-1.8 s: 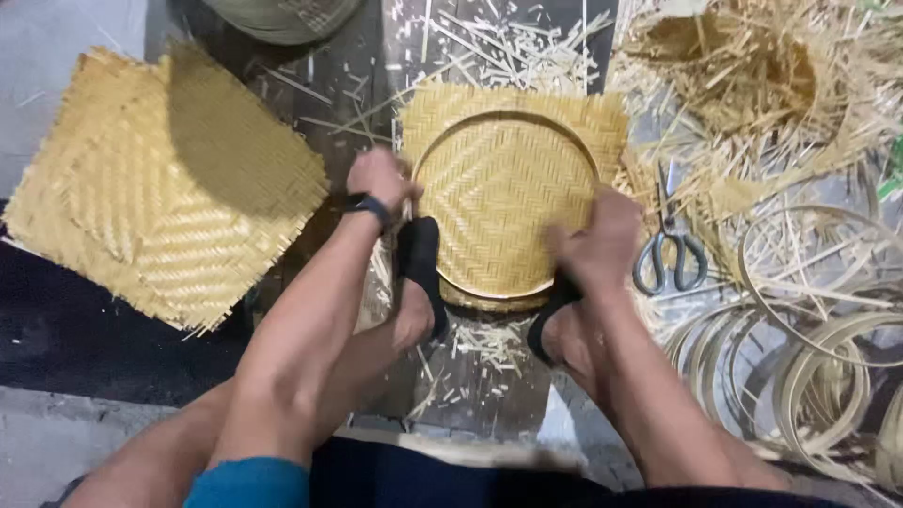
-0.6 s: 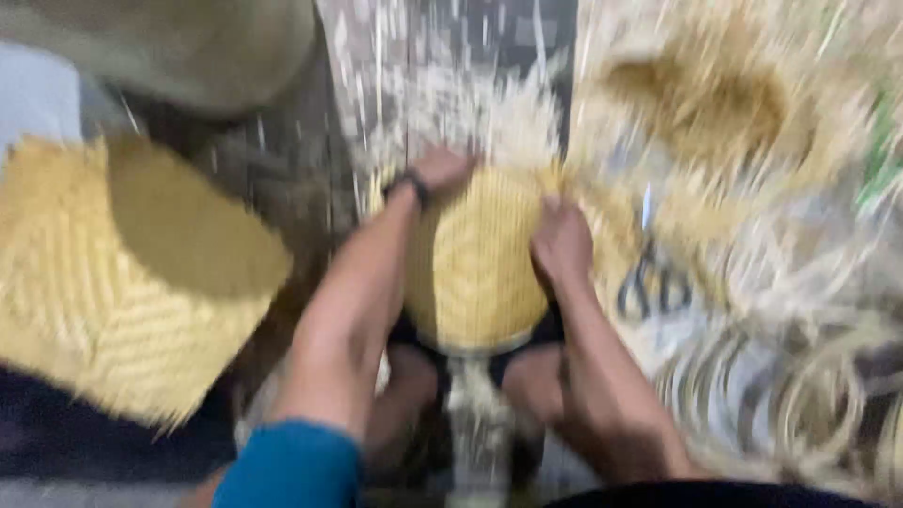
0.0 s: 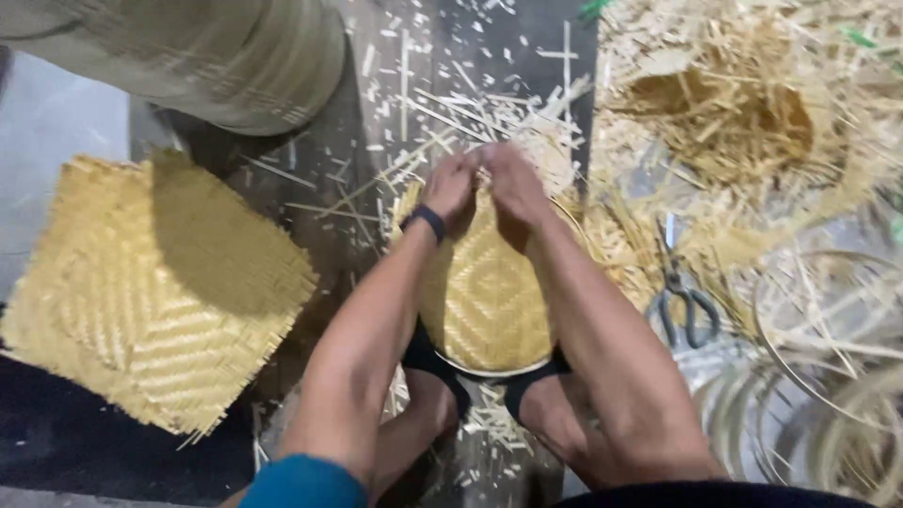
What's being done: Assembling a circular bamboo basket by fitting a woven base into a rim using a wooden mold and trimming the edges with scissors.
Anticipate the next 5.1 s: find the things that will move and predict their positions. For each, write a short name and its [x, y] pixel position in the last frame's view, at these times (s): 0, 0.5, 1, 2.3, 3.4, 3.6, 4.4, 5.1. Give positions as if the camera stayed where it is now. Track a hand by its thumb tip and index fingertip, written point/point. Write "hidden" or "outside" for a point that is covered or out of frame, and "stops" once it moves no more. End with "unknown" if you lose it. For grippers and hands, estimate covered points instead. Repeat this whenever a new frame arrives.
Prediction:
woven bamboo mat: [491, 275] [495, 266] [501, 239] [517, 265] [517, 281] [508, 273] [507, 279] [509, 266]
bamboo rim hoop: [497, 279] [501, 265] [501, 234] [511, 266] [512, 277] [503, 271] [507, 275] [511, 265]
metal scissors: [677, 289] [677, 289] [677, 289] [677, 289] [644, 289] [642, 331] [623, 285] [604, 251]
left hand: [485, 164]/[477, 178] [420, 194]/[421, 211] [399, 222]/[379, 214] [508, 257]/[441, 244] [557, 314]/[557, 249] [551, 311]/[562, 253] [538, 307]/[562, 251] [516, 318]/[557, 274]
right hand: [494, 146]/[476, 163] [439, 181]/[472, 176] [786, 365]/[805, 343] [538, 246]/[555, 197] [633, 325]/[642, 318] [613, 359]/[628, 363] [624, 289]/[640, 281] [604, 252]/[615, 245]

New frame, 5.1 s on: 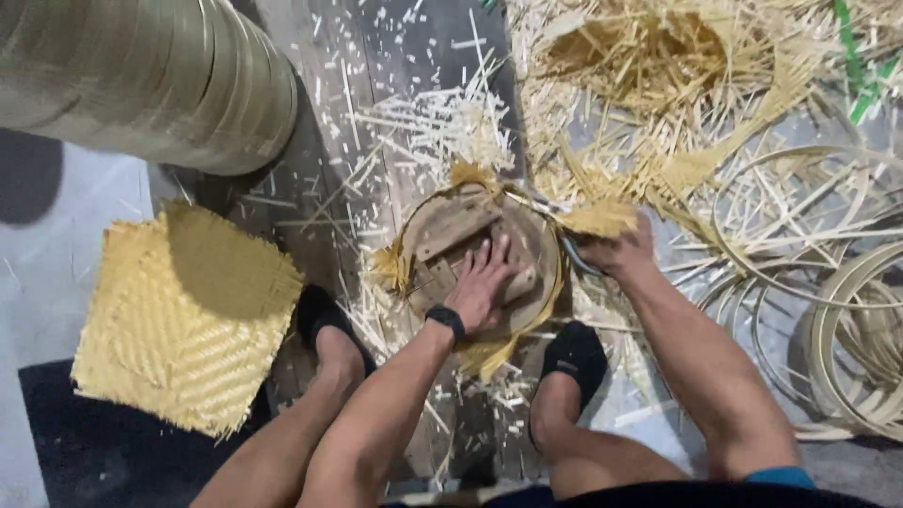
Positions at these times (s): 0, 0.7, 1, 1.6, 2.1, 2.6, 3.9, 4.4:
woven bamboo mat: [477, 265] [478, 263] [470, 258] [472, 263] [464, 253] [465, 258] [476, 243] [476, 253]
metal scissors: [564, 236] [573, 229] [572, 228] [558, 219] [556, 215] [570, 227] [595, 226] [561, 225]
left hand: [497, 315]/[521, 265] [518, 305]/[505, 251] [498, 321]/[496, 256] [464, 324]/[493, 281] [513, 281]/[469, 222] [490, 315]/[490, 244] [498, 279]/[495, 233] [484, 302]/[497, 256]
right hand: [568, 237]/[581, 230] [575, 241]/[611, 225] [587, 246]/[606, 234] [580, 240]/[598, 222] [570, 238]/[594, 220] [583, 244]/[604, 237] [596, 243]/[617, 236] [567, 232]/[596, 222]

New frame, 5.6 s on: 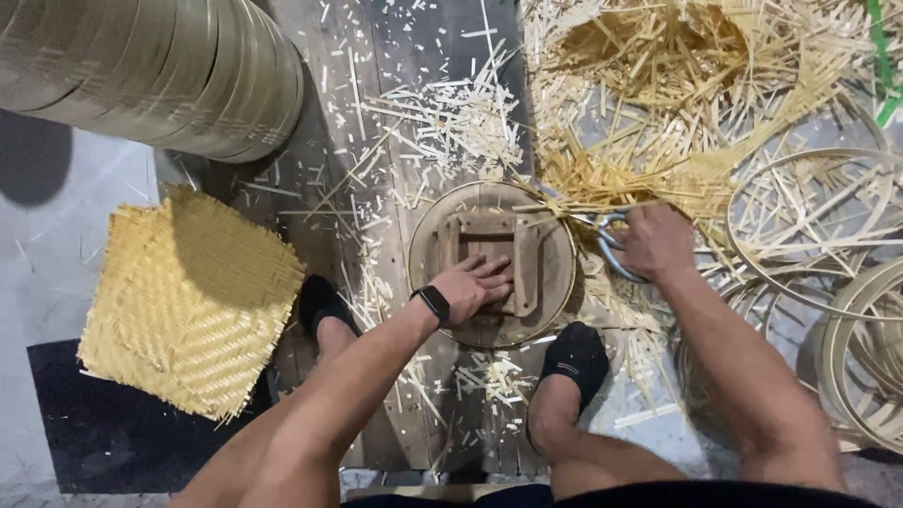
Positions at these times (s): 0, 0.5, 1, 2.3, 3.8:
bamboo rim hoop: [491, 265] [491, 266] [486, 260] [493, 283] [486, 233]
round wooden mold: [491, 264] [491, 264] [486, 258] [493, 283] [499, 249]
metal scissors: [601, 226] [610, 210] [671, 207] [629, 256] [629, 256]
bunch of woven bamboo trimmings: [600, 181] [593, 176] [596, 160] hidden hidden
left hand: [474, 307]/[507, 287] [477, 308]/[506, 294] [475, 304]/[505, 289] [463, 199]/[446, 212] [449, 310]/[422, 284]
right hand: [608, 240]/[637, 225] [622, 227]/[636, 220] [683, 210]/[678, 204] [570, 290]/[576, 294] [537, 220]/[513, 208]

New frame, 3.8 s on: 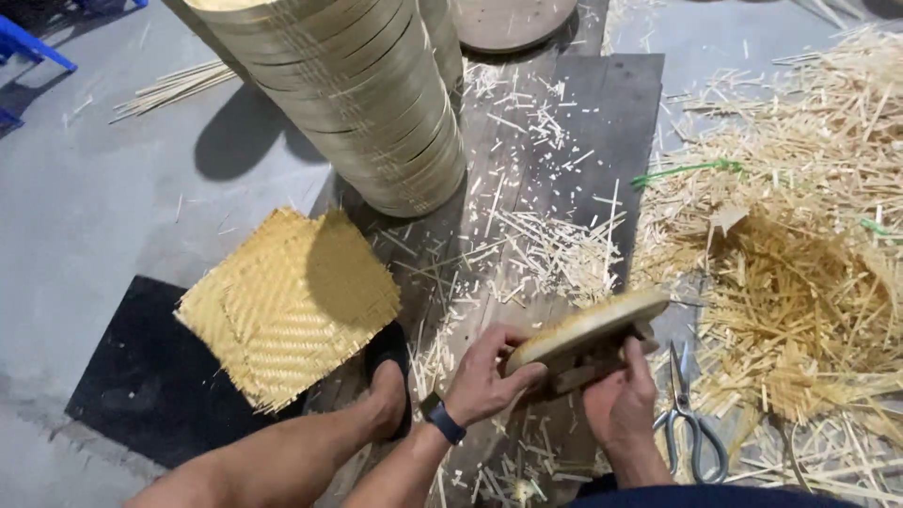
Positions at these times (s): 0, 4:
round wooden mold: [593, 347] [580, 373]
woven bamboo mat: [299, 306] [311, 292]
left hand: [536, 375]/[519, 346] [337, 332]/[333, 332]
right hand: [633, 338]/[607, 323] [614, 461]/[608, 471]

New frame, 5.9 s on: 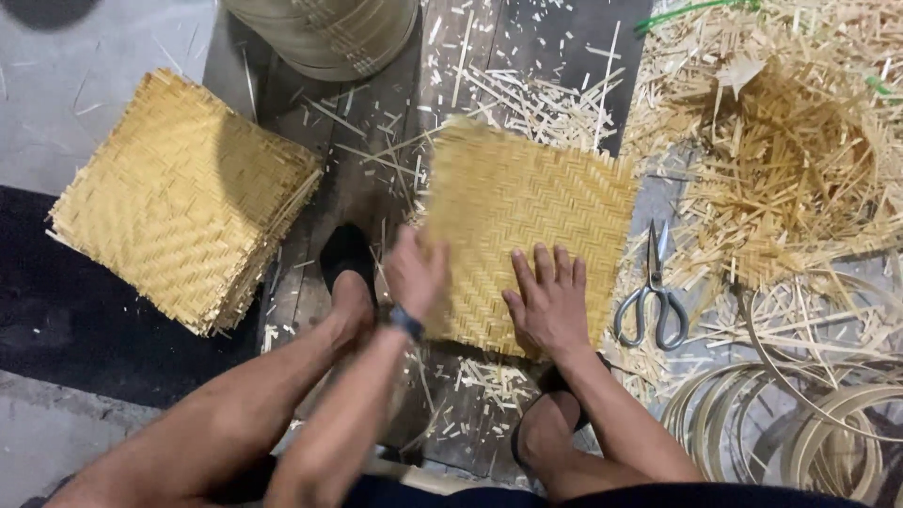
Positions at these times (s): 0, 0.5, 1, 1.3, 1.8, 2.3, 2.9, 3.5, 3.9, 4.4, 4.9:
woven bamboo mat: [525, 240] [521, 248] [515, 242] [547, 246] [589, 400] stops
bamboo rim hoop: [835, 353] [835, 353] [876, 350] outside [835, 357] [693, 320] [636, 398] [713, 494] outside [679, 311] [679, 314]
left hand: [441, 238]/[425, 243] [431, 243]/[420, 235] [425, 237]/[414, 229] [425, 209]/[376, 175] [660, 206]/[648, 193] [517, 162]/[522, 198] [570, 219]/[565, 257] [602, 267]/[603, 316] [630, 275]/[597, 345] [504, 207]/[544, 250] [511, 176]/[515, 211]
right hand: [507, 293]/[518, 253] [506, 299]/[515, 259] [757, 319]/[799, 317] [872, 397]/[872, 389] outside [860, 264]/[832, 222] [787, 271]/[737, 263] [648, 300]/[718, 290] [615, 322]/[644, 327] outside/[827, 241] [858, 295]/[842, 243]

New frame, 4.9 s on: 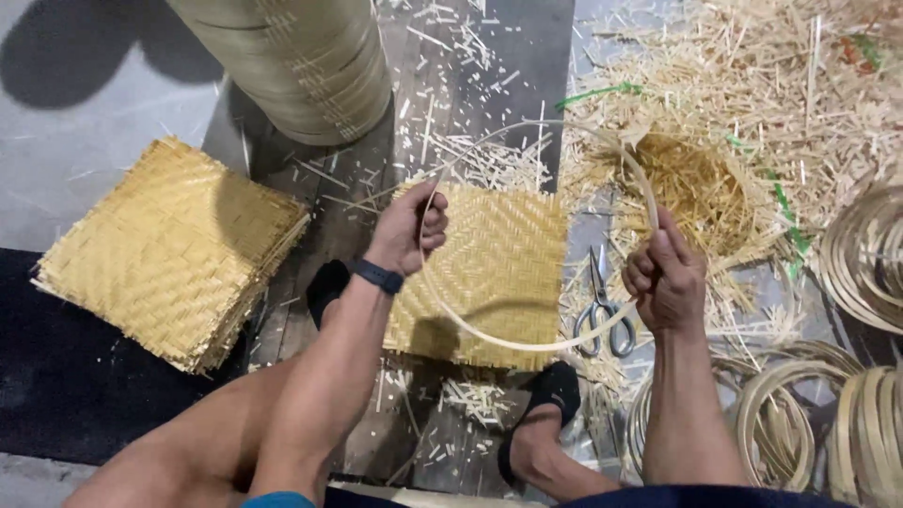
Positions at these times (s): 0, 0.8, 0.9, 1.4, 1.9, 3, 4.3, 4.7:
woven bamboo mat: [476, 275] [476, 275] [476, 275] [476, 275] [476, 275] [476, 275] [469, 203] [462, 217]
bamboo rim hoop: [538, 234] [471, 250] [469, 260] [469, 264] [472, 267] [477, 274] [460, 284] [452, 298]
left hand: [430, 180]/[435, 204] [392, 235]/[385, 227] [393, 257]/[388, 251] [396, 255]/[389, 251] [397, 265]/[389, 259] [400, 257]/[391, 248] [470, 207]/[460, 224] [453, 222]/[449, 217]
right hand: [662, 234]/[651, 207] [550, 258]/[555, 244] [543, 265]/[547, 253] [538, 271]/[540, 262] [546, 273]/[548, 270] [525, 277]/[546, 256] [519, 226]/[522, 243] [504, 216]/[503, 217]

